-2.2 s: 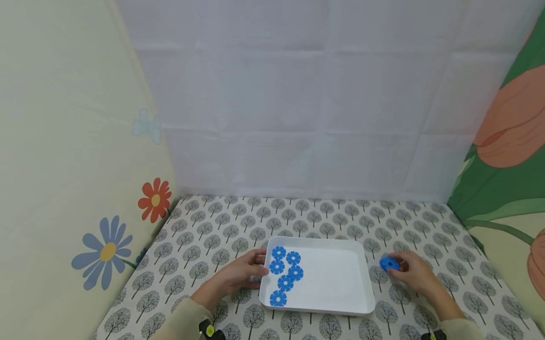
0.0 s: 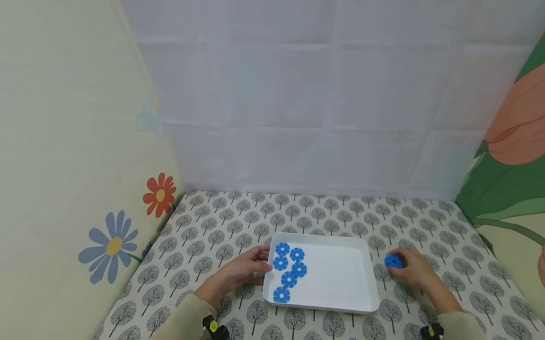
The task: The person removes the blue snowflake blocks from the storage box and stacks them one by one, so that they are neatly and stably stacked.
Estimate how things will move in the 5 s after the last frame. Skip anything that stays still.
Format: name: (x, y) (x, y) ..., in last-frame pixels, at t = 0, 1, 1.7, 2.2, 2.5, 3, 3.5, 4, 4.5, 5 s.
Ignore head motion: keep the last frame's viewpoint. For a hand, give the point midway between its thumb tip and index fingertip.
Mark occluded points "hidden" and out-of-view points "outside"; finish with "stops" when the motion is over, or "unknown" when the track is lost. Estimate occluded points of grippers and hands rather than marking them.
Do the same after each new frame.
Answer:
blue snowflake block: (299, 269) (299, 269) (299, 269) (299, 269) (299, 269) (299, 270) (299, 269) (299, 270) (305, 269) (322, 260)
right hand: (370, 259) (341, 246) (301, 252) (287, 260) (282, 268) (280, 271) (278, 269) (279, 270) (285, 268) (302, 259)

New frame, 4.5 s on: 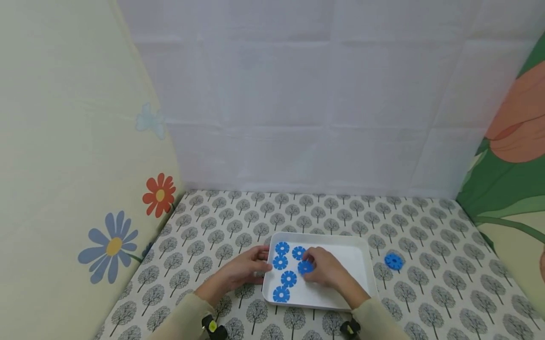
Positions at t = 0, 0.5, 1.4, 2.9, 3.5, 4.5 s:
blue snowflake block: (305, 268) (322, 260) (366, 252) (394, 260) stops
right hand: (285, 268) (302, 259) (346, 250) (376, 257) (374, 258) (361, 248)

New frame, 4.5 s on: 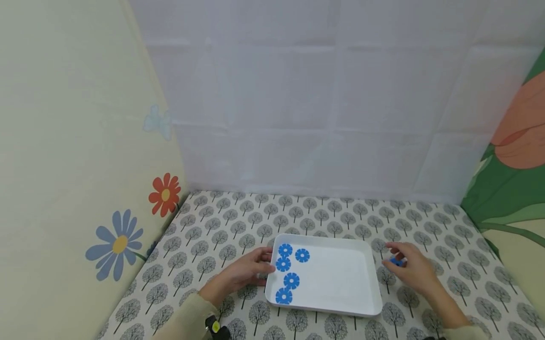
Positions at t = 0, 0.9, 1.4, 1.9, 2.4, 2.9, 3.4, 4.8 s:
blue snowflake block: (291, 280) (291, 280) (291, 280) (291, 280) (291, 280) (291, 281) (291, 281) (319, 265)
right hand: (364, 252) (306, 259) (287, 265) (277, 270) (272, 277) (271, 280) (271, 280) (299, 263)

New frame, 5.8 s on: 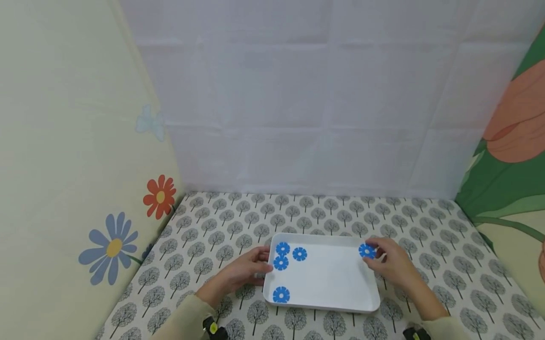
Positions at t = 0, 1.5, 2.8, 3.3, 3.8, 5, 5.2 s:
blue snowflake block: (367, 251) (394, 260) stops
right hand: (346, 249) (374, 257) (312, 256) (277, 275) (265, 287) (263, 294) (262, 294)

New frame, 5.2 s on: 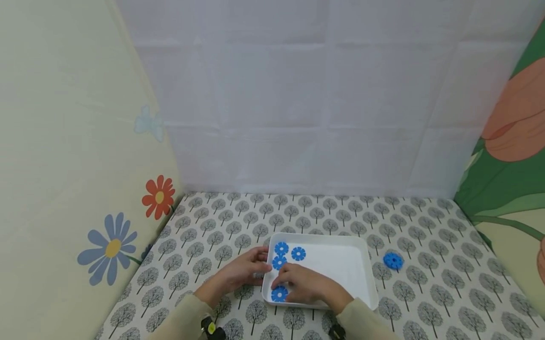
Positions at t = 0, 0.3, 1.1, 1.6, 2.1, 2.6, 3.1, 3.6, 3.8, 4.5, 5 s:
blue snowflake block: (279, 294) (280, 293) (292, 281) (319, 265) (350, 257) (377, 252) (394, 254) (395, 257) stops
right hand: (261, 293) (261, 293) (273, 279) (300, 264) (330, 256) (356, 251) (373, 253) (376, 256) (376, 256) (372, 253) (340, 243)

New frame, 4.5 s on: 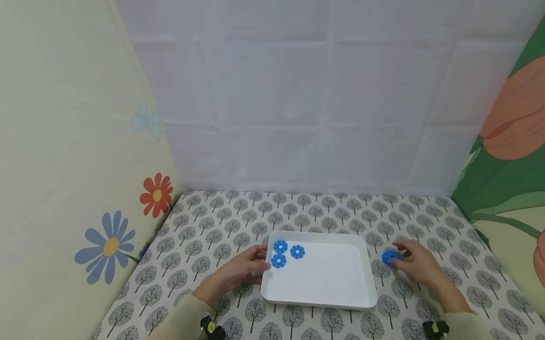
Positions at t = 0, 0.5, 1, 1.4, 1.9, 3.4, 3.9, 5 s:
right hand: (371, 251) (339, 241) (308, 243) (291, 246) (281, 253) stops

